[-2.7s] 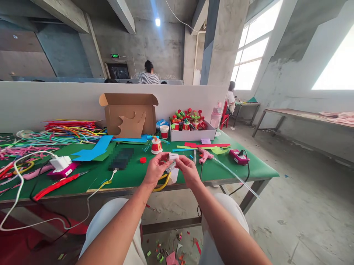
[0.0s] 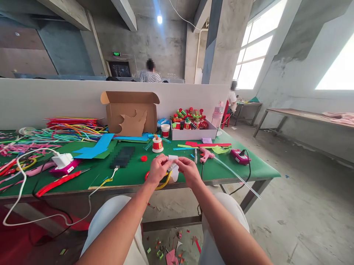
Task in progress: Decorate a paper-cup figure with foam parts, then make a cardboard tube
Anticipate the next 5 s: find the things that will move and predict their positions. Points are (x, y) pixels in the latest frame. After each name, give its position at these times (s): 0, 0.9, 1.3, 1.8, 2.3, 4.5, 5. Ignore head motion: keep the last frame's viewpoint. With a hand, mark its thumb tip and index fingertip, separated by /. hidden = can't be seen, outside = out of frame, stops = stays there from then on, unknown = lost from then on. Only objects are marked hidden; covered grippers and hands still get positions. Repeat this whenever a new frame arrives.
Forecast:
small white cardboard tube: (173, 159) (173, 158) (175, 160) (175, 159) (176, 163) (187, 169) (187, 169)
red and white paper-cup figure: (158, 144) (158, 144) (158, 144) (158, 144) (158, 144) (185, 156) (186, 161)
left hand: (174, 159)/(171, 166) (174, 158)/(170, 163) (175, 161)/(170, 164) (174, 160)/(172, 164) (169, 165)/(171, 169) (188, 154)/(180, 146) (190, 158)/(180, 150)
right hand: (174, 160)/(175, 161) (174, 159)/(175, 161) (176, 161)/(179, 164) (173, 161)/(178, 165) (170, 172)/(171, 153) (212, 147)/(207, 147) (213, 148)/(208, 149)

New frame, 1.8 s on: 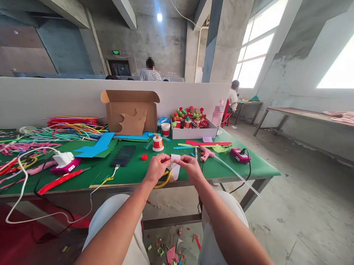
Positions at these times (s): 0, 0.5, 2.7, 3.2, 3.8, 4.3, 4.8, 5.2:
small white cardboard tube: (175, 158) (177, 162) (187, 168) stops
red and white paper-cup figure: (158, 144) (158, 144) (186, 155) (187, 160) (187, 160) (186, 155) (161, 137) (161, 126)
left hand: (175, 159)/(172, 163) (170, 163)/(171, 168) (189, 153)/(180, 145) (190, 157)/(181, 149) (190, 157)/(182, 150) (187, 153)/(179, 146) (163, 134)/(156, 131) (166, 131)/(158, 125)
right hand: (174, 160)/(179, 164) (170, 170)/(171, 151) (212, 146)/(208, 146) (213, 147)/(209, 148) (213, 146)/(208, 147) (214, 146)/(208, 149) (206, 148)/(201, 153) (203, 150)/(199, 155)

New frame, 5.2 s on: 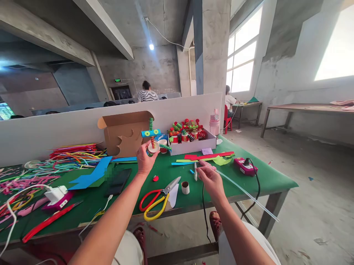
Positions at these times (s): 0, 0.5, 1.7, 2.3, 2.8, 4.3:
red and white paper-cup figure: (153, 146) (158, 160) (155, 164) stops
left hand: (158, 150)/(150, 145) (160, 158)/(154, 151) (158, 162)/(155, 156) (158, 163)/(156, 155) (157, 163)/(156, 156) (159, 163)/(158, 158)
right hand: (198, 167)/(195, 172) (193, 169)/(193, 173) (185, 172)/(186, 176) (184, 172)/(186, 177) stops

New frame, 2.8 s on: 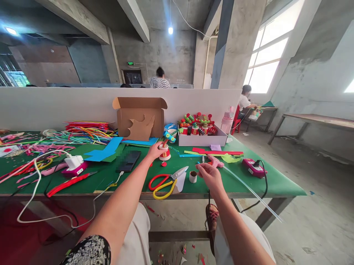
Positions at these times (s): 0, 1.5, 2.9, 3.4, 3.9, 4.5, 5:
small white cardboard tube: (193, 177) (193, 177) (193, 177) (193, 175) (186, 173) (183, 164) (184, 165)
left hand: (166, 150)/(166, 144) (169, 151)/(167, 146) (166, 148)/(164, 140) (176, 165)/(180, 163) (191, 179)/(194, 167) (185, 168)/(185, 160) (188, 170)/(184, 163)

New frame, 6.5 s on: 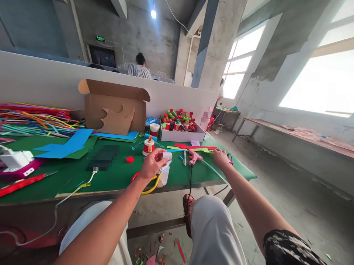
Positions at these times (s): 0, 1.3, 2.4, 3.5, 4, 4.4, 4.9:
small white cardboard tube: (167, 156) (170, 160) (170, 160) (170, 173) (167, 173) (167, 169) (165, 171)
light green strip: (212, 152) (161, 160) (169, 159) (173, 173) (170, 176) (168, 173) (165, 173)
left hand: (171, 158)/(166, 153) (173, 164)/(172, 156) (174, 163)/(172, 161) (172, 169)/(167, 173) (171, 169)/(165, 171) (170, 164)/(164, 164) (169, 159)/(163, 163)
right hand: (210, 156)/(209, 157) (169, 170)/(162, 170) (170, 159)/(174, 160) (174, 163)/(174, 166) (171, 166)/(165, 161) (170, 166)/(165, 159) (166, 167)/(164, 157)

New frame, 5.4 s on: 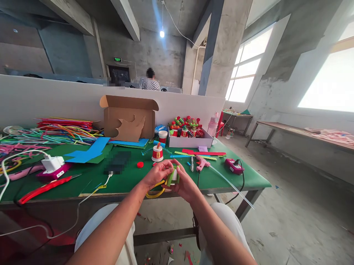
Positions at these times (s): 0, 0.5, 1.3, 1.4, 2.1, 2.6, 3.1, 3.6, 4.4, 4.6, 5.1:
small white cardboard tube: (174, 177) (173, 177) (174, 172) (175, 172) (176, 171) (175, 171) (175, 171) (175, 171) (174, 171) (174, 173) (176, 170)
light green strip: (170, 178) (171, 178) (172, 176) (172, 176) (176, 171) (174, 172) (174, 173) (174, 173) (172, 175) (172, 177) (171, 167)
left hand: (176, 167)/(172, 171) (175, 170)/(172, 171) (174, 166)/(172, 170) (174, 167)/(173, 170) (175, 168)/(175, 169) (176, 168)/(175, 169) (176, 167)/(175, 170) (176, 167)/(175, 168) (175, 168)/(175, 169) (176, 172)/(175, 173) (175, 169)/(175, 160)
right hand: (175, 168)/(172, 160) (172, 170)/(171, 160) (181, 163)/(171, 161) (178, 165)/(171, 162) (177, 168)/(175, 162) (178, 167)/(173, 159) (177, 167)/(173, 159) (177, 167)/(174, 159) (175, 169)/(172, 161) (174, 173)/(171, 167) (174, 172)/(174, 167)

